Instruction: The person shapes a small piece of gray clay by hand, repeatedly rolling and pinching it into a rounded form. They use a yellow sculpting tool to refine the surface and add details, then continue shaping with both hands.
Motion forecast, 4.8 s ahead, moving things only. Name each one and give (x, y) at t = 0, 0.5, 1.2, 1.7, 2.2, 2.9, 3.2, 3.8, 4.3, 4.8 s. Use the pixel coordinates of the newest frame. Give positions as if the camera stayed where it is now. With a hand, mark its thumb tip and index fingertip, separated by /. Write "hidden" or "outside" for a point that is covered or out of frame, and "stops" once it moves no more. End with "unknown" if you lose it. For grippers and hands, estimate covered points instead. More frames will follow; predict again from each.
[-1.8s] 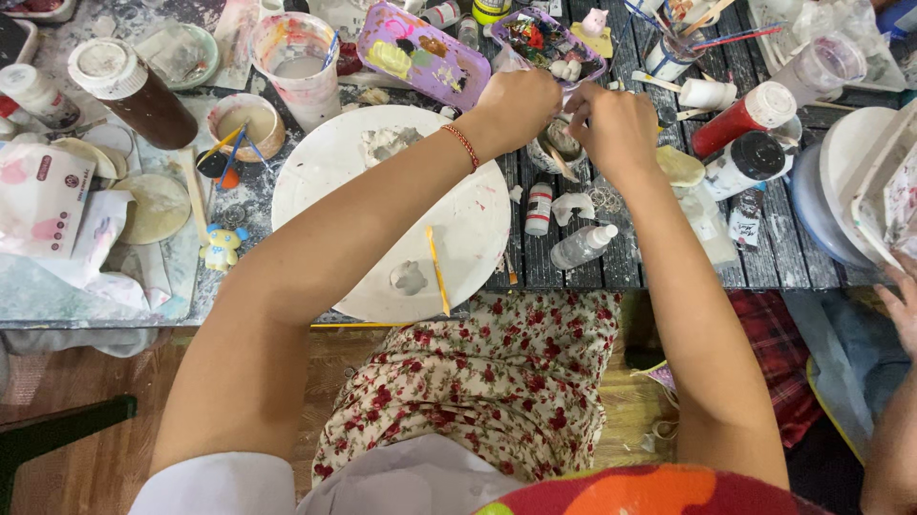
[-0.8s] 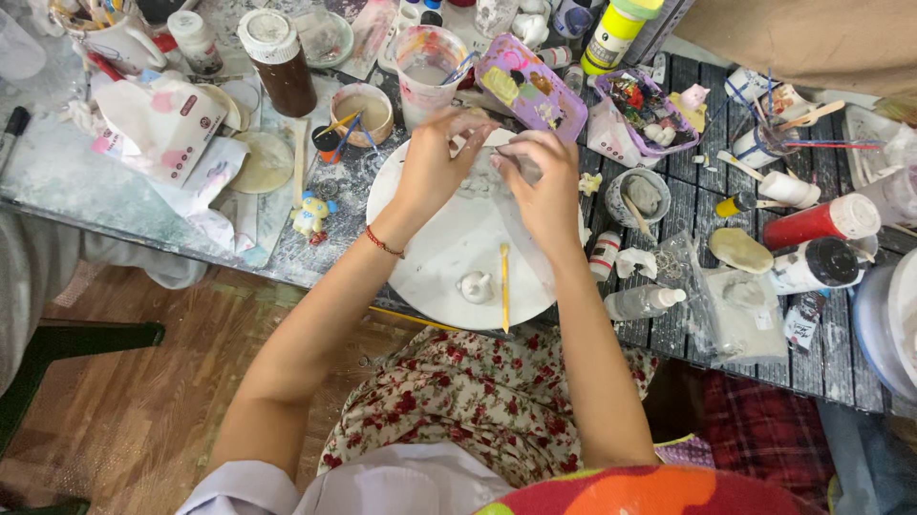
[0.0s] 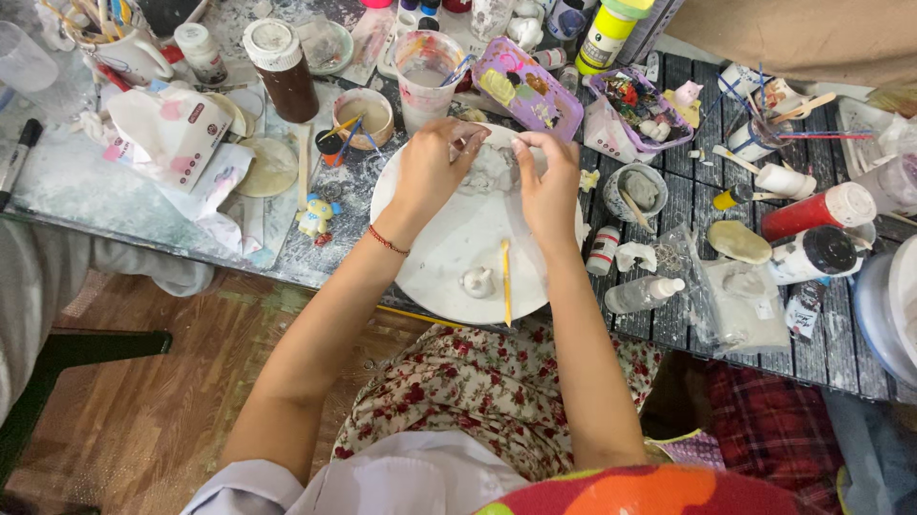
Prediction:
small piece of gray clay: (514, 140) (521, 144) (520, 191) (516, 185) (536, 186) (519, 190) (512, 198) (587, 327) (587, 379) (577, 399)
left hand: (484, 140)/(482, 133) (487, 135)/(490, 108) (508, 201)/(520, 181) (504, 191)/(515, 178) (486, 163)/(482, 150) (469, 172)/(499, 148) (467, 164)/(496, 131) (535, 325)/(558, 311) (567, 369)/(589, 382) (565, 390)/(584, 403)
right hand: (517, 145)/(521, 141) (523, 148)/(524, 149) (523, 198)/(518, 190) (522, 191)/(518, 189) (541, 189)/(542, 176) (519, 200)/(521, 190) (517, 201)/(527, 202) (589, 323)/(597, 326) (598, 390)/(607, 376) (579, 402)/(593, 393)

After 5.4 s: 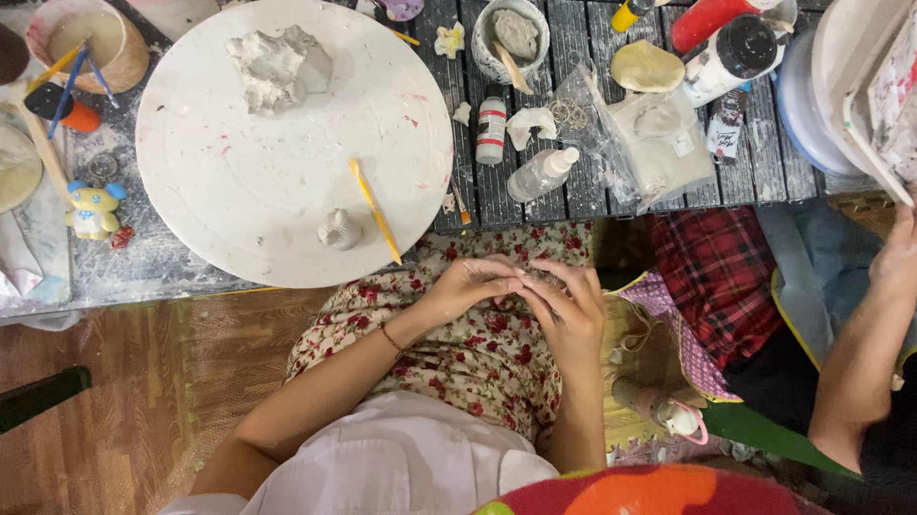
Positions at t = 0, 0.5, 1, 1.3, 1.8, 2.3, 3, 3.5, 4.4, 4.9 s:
small piece of gray clay: (517, 280) (522, 282) (535, 291) (530, 292) (491, 292) (484, 301) (469, 311) (486, 287) (509, 271) (513, 283)
left hand: (513, 287)/(524, 284) (488, 243)/(538, 266) (473, 232)/(540, 253) (474, 229)/(542, 251) (474, 230)/(545, 247) (465, 220)/(542, 231) (465, 223)/(539, 230) (463, 222)/(535, 224) (510, 197)/(583, 194) (518, 216)/(580, 218)
right hand: (519, 292)/(525, 274) (520, 287)/(525, 279) (531, 289)/(539, 290) (532, 291)/(533, 291) (494, 298)/(496, 285) (488, 334)/(492, 303) (476, 352)/(479, 302) (487, 319)/(491, 291) (510, 275)/(525, 273) (519, 288)/(527, 283)

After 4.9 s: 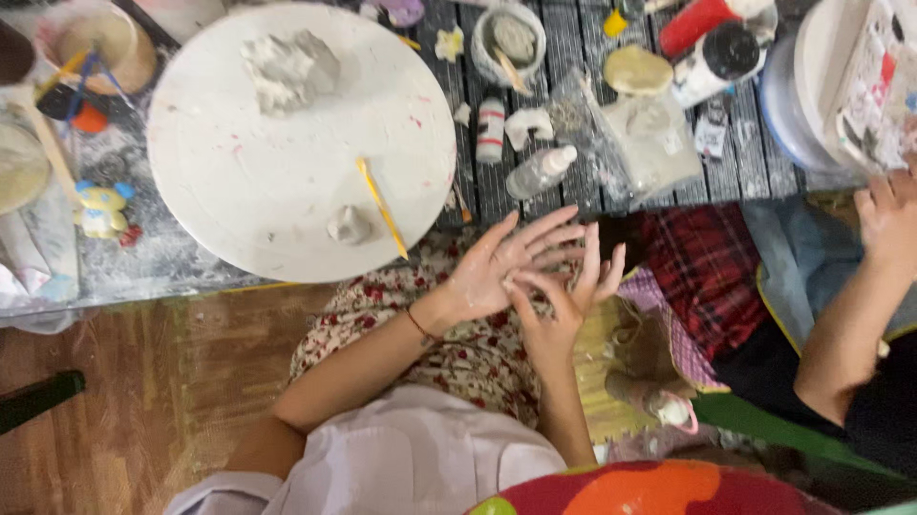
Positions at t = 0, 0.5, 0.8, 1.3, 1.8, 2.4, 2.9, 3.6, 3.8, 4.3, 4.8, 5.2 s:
small piece of gray clay: (509, 278) (544, 274) (539, 275) (534, 269) (523, 253) (438, 178) (298, 65) (292, 53) (293, 50) (304, 57) (304, 56) (316, 58)
left hand: (513, 211)/(573, 214) (536, 275)/(550, 272) (534, 277)/(546, 274) (530, 273)/(540, 272) (518, 253)/(530, 260) (350, 216)/(345, 196) (281, 80)/(270, 52) (295, 68)/(287, 47) (294, 67)/(288, 47) (303, 70)/(304, 62) (307, 68)/(307, 62) (313, 67)/(317, 61)
right hand: (514, 283)/(522, 278) (547, 274)/(559, 271) (544, 283)/(554, 271) (539, 278)/(550, 266) (526, 260)/(539, 249) (433, 190)/(444, 177) (321, 79)/(315, 50) (317, 25)/(317, 11) (326, 27)/(330, 14) (314, 66)/(315, 30) (323, 68)/(319, 41) (330, 63)/(359, 71)

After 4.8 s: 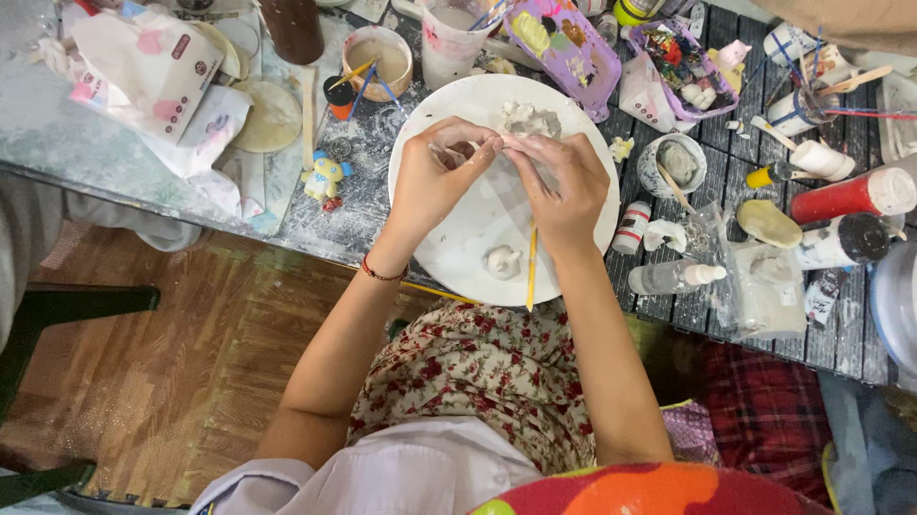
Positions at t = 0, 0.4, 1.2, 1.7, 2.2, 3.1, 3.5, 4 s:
small piece of gray clay: (502, 140) (509, 144) (532, 128) (532, 123) (533, 124) hidden hidden (578, 348)
small clear spray bottle: (672, 278) (672, 278) (672, 278) (672, 278) (672, 278) (672, 278) (668, 325) (637, 434)
left hand: (496, 149)/(496, 143) (501, 149)/(503, 145) (502, 148)/(496, 141) (473, 130)/(473, 130) (466, 130)/(471, 146) (599, 397)/(585, 402) (597, 370)/(578, 387) (577, 328)/(612, 360)
right hand: (510, 153)/(526, 138) (518, 152)/(543, 168) (535, 135)/(570, 149) (541, 136)/(561, 161) (536, 136)/(550, 160) (662, 300)/(717, 311) (641, 329)/(711, 307) (600, 424)/(660, 408)

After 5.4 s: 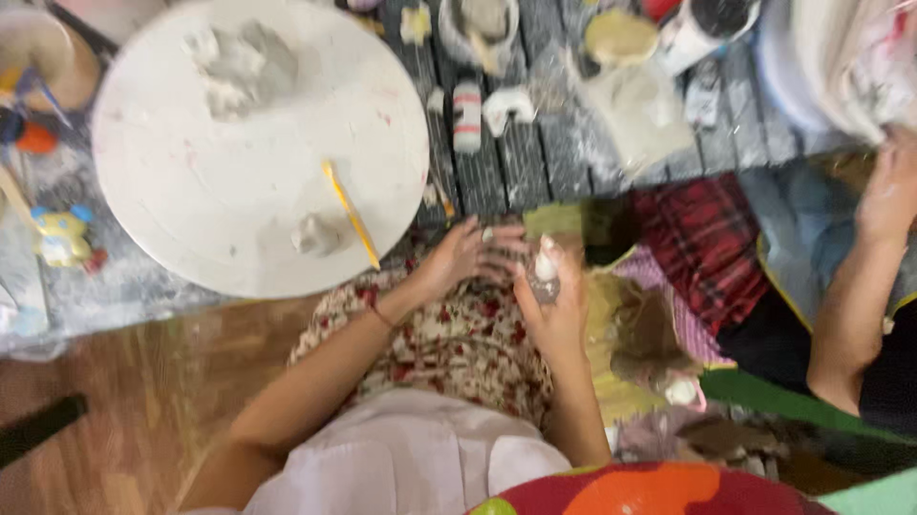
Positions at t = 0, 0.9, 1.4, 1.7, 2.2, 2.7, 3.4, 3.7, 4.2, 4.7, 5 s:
small piece of gray clay: (487, 235) (484, 228) (490, 242) (493, 251) (499, 257) (499, 258) (506, 276) (504, 286) (507, 281) (527, 278) (519, 281)
small clear spray bottle: (545, 276) (563, 157) (551, 153) stops
left hand: (477, 213)/(526, 230) (490, 213)/(525, 223) (494, 237)/(518, 259) (499, 254)/(517, 265) (501, 262)/(519, 264) (492, 244)/(513, 277) (506, 276)/(519, 280) (509, 289)/(517, 298) (513, 277)/(530, 286) stops
right hand: (521, 274)/(547, 243) (535, 162)/(597, 124) (505, 260)/(533, 238) (484, 273)/(499, 245) (494, 272)/(507, 257) (503, 271)/(505, 256) (497, 288)/(510, 271) (495, 296)/(510, 281) (503, 291)/(510, 280) (538, 278)/(546, 277) (523, 285)/(533, 277)

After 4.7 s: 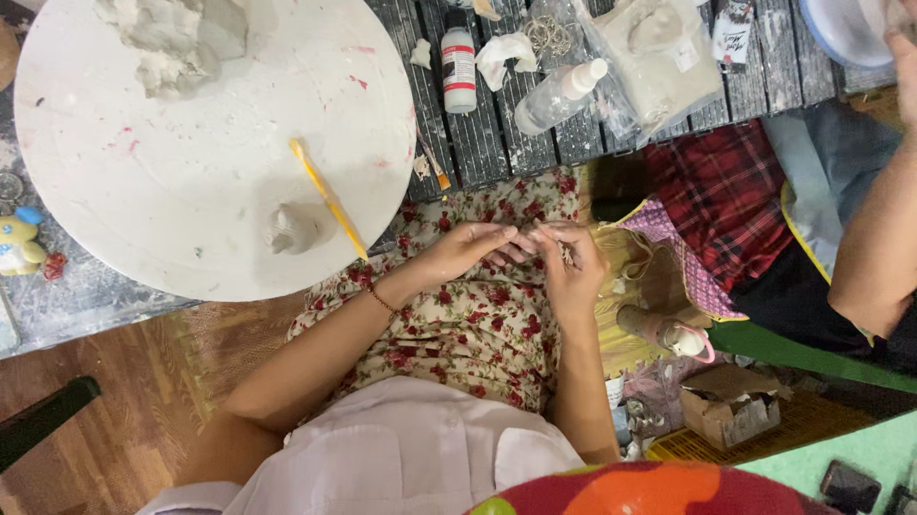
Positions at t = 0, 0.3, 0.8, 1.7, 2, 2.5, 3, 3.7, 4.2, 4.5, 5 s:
small piece of gray clay: (530, 235) (521, 238) (515, 243) (533, 235) (539, 234) (533, 237) (569, 236) (544, 254) (508, 254) (499, 254) (513, 239)
left hand: (513, 232)/(535, 244) (515, 234)/(534, 243) (516, 244)/(533, 242) (503, 220)/(528, 225) (501, 218)/(525, 225) (500, 215)/(526, 211) (480, 187)/(529, 209) (475, 185)/(542, 218) (480, 190)/(553, 222) (511, 174)/(587, 194) (506, 163)/(579, 159)
right hand: (541, 234)/(549, 232) (525, 243)/(536, 234) (504, 251)/(516, 230) (529, 237)/(542, 208) (536, 235)/(543, 222) (534, 236)/(535, 231) (569, 234)/(550, 238) (544, 245)/(529, 256) (514, 257)/(514, 247) (499, 268)/(508, 257) (517, 288)/(519, 249)

